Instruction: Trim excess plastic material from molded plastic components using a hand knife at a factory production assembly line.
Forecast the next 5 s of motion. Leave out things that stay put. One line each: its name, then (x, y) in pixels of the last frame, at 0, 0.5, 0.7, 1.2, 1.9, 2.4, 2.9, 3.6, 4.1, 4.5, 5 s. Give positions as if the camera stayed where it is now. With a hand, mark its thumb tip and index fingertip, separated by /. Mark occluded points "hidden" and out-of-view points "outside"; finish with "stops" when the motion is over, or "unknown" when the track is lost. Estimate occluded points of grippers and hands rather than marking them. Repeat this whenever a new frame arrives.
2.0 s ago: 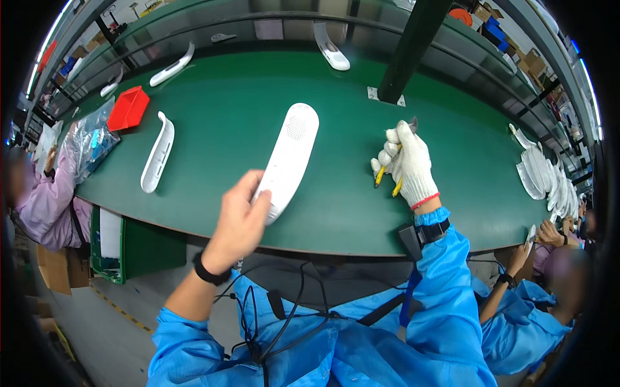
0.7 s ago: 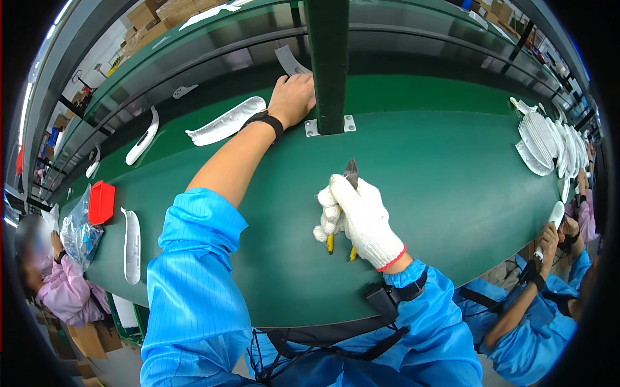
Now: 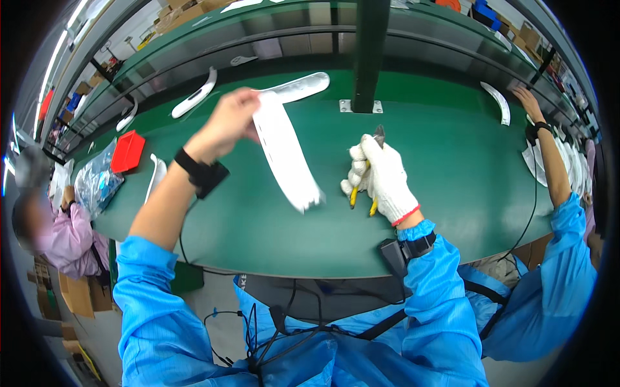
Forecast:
yellow-handled cutting pliers: (371, 169) (375, 171) (380, 172) (371, 188) (336, 237) (345, 236) (332, 232) (334, 223) (333, 222) (340, 221) (338, 220)
white curved plastic shell: (285, 153) (303, 246) (303, 246) (316, 246) (332, 271) (334, 268) (337, 273) stops
left hand: (262, 100)/(269, 99) (295, 182)/(297, 166) (286, 233)/(287, 221) (307, 288)/(316, 277) (325, 286)/(350, 276) (317, 271)/(359, 281) (317, 264)/(360, 285) (318, 262)/(358, 288) stops
right hand: (366, 138)/(358, 156) (371, 136)/(363, 152) (379, 135)/(368, 153) (374, 142)/(357, 168) (330, 205)/(323, 219) (340, 205)/(332, 211) (325, 200)/(320, 213) (326, 185)/(321, 208) (323, 191)/(319, 209) (333, 183)/(326, 206) (334, 179)/(328, 204)

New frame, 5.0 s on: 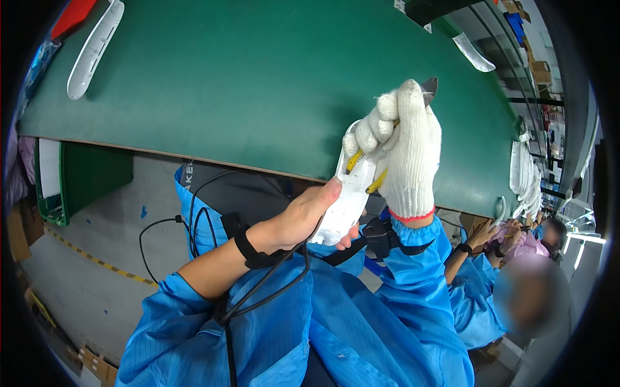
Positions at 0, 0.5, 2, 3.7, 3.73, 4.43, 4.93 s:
yellow-handled cutting pliers: (398, 132) (393, 138) (409, 141) (403, 150) (403, 150) (406, 162) (405, 156)
white curved plastic shell: (349, 189) (345, 191) (352, 179) (352, 158) stops
left hand: (332, 174)/(362, 213) (328, 176)/(361, 210) (344, 224)/(353, 211) (345, 190)/(355, 198) (345, 190)/(354, 199) (344, 194)/(352, 205) (343, 192)/(350, 205)
right hand: (416, 83)/(389, 106) (403, 94)/(375, 112) (424, 99)/(395, 109) (419, 106)/(388, 120) (420, 108)/(390, 122) (411, 122)/(386, 133) (413, 115)/(386, 129)

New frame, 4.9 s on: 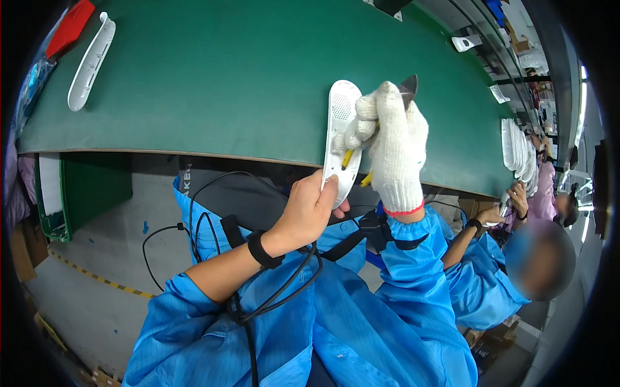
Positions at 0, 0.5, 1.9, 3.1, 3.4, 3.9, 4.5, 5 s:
yellow-handled cutting pliers: (387, 127) (428, 143) (410, 136) (398, 124) (395, 127) (417, 151) (426, 140) (413, 67)
white curved plastic shell: (342, 145) (371, 158) (349, 172) (350, 178) (349, 178) (372, 165) (379, 150) outside
left hand: (335, 175)/(344, 190) (337, 207)/(337, 168) (334, 192)/(338, 198) (335, 195)/(340, 201) (335, 191)/(338, 201) (337, 205)/(346, 168) (318, 182)/(362, 142) (243, 21)/(267, 9)
right hand: (386, 86)/(365, 105) (450, 106)/(413, 95) (420, 102)/(397, 103) (409, 83)/(388, 93) (390, 87)/(375, 95) (418, 112)/(395, 105) (431, 106)/(408, 92) (423, 38)/(406, 37)

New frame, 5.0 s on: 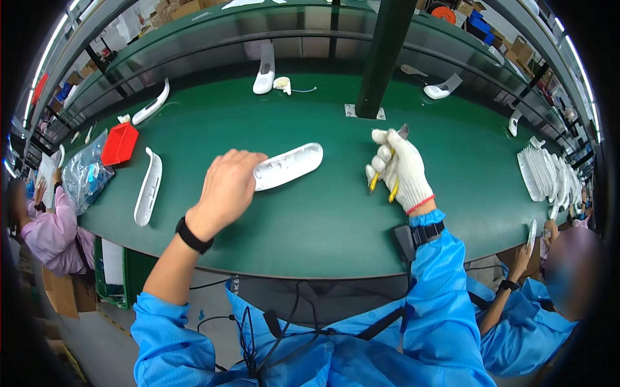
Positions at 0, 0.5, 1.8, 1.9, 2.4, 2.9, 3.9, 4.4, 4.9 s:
yellow-handled cutting pliers: (392, 163) (386, 164) (386, 163) (387, 164) (386, 165) (386, 164) (382, 162) (392, 164) (403, 210)
white curved plastic shell: (281, 168) (346, 93) (414, 125) stops
white curved plastic shell: (264, 72) (264, 72) (250, 68) (243, 71) (246, 134) (284, 195) (284, 195) (284, 195) (320, 246)
white curved plastic shell: (153, 104) (153, 104) (153, 104) (153, 104) (153, 104) (153, 104) (192, 125) (180, 164) (180, 164)
left hand: (247, 172)/(261, 159) (293, 99)/(304, 95) (251, 92)/(254, 82) (241, 89)/(244, 76) (212, 96)/(219, 118) (226, 114)/(220, 104) (178, 145)/(166, 138) (299, 217)/(283, 180) (305, 273)/(297, 242)
right hand: (392, 131)/(379, 138) (382, 139)/(368, 145) (380, 139)/(366, 147) (381, 139)/(366, 146) (381, 137)/(371, 143) (383, 135)/(370, 142) (377, 138)/(365, 145) (388, 133)/(375, 138) (407, 179)/(391, 183)

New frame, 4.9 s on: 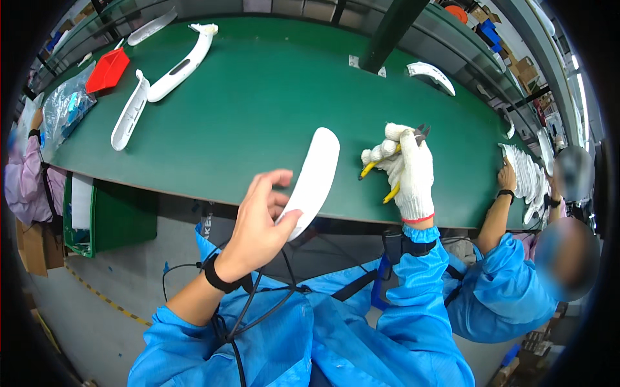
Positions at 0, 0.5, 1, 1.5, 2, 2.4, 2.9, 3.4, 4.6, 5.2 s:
yellow-handled cutting pliers: (400, 160) (366, 169) (368, 158) (360, 156) (358, 153) (353, 150) (374, 158) (370, 160) (361, 162) (363, 168)
white curved plastic shell: (314, 182) (337, 221) (338, 211) (337, 212) (338, 212) (338, 212) (341, 210) (344, 213) (337, 191) (340, 189)
left hand: (293, 212)/(288, 176) (334, 241)/(343, 234) (318, 206)/(355, 226) (318, 196)/(357, 211) (321, 199)/(360, 217) (319, 198)/(359, 217) (324, 202)/(360, 218) (327, 208)/(362, 221) (333, 219)/(344, 224) (334, 218)/(346, 228)
right hand: (408, 130)/(392, 131) (364, 137)/(348, 147) (369, 123)/(350, 134) (359, 122)/(345, 141) (358, 118)/(343, 139) (350, 113)/(337, 135) (373, 123)/(358, 142) (373, 126)/(358, 143) (360, 126)/(345, 143) (363, 135)/(350, 150)

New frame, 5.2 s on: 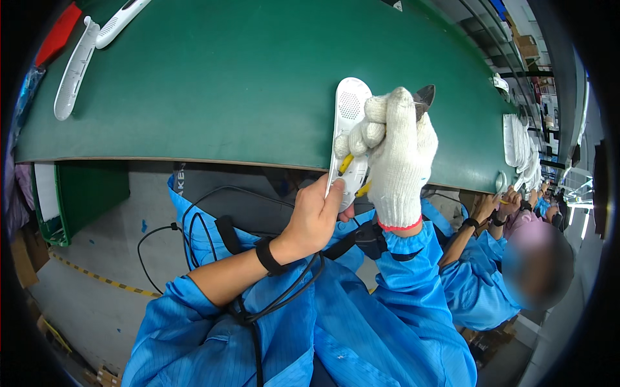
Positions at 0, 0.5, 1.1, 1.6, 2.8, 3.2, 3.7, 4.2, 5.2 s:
yellow-handled cutting pliers: (392, 135) (388, 127) (390, 131) (388, 130) (388, 133) (424, 89) (407, 49) (406, 42) (429, 49)
white curved plastic shell: (348, 145) (349, 148) (347, 149) (343, 151) (344, 145) (344, 147) outside outside outside
white curved plastic shell: hidden hidden hidden hidden hidden outside outside outside (452, 0)
left hand: (339, 180)/(351, 190) (341, 178)/(352, 193) (338, 174)/(351, 186) (331, 175)/(340, 189) (330, 182)/(337, 199) (313, 191)/(321, 188) outside outside (442, 2)/outside
right hand: (400, 94)/(376, 106) (391, 79)/(375, 93) (406, 84)/(376, 101) (391, 85)/(369, 106) (395, 91)/(375, 99) (440, 50)/(416, 60) (418, 18)/(403, 25) (415, 17)/(397, 22) (453, 44)/(441, 37)

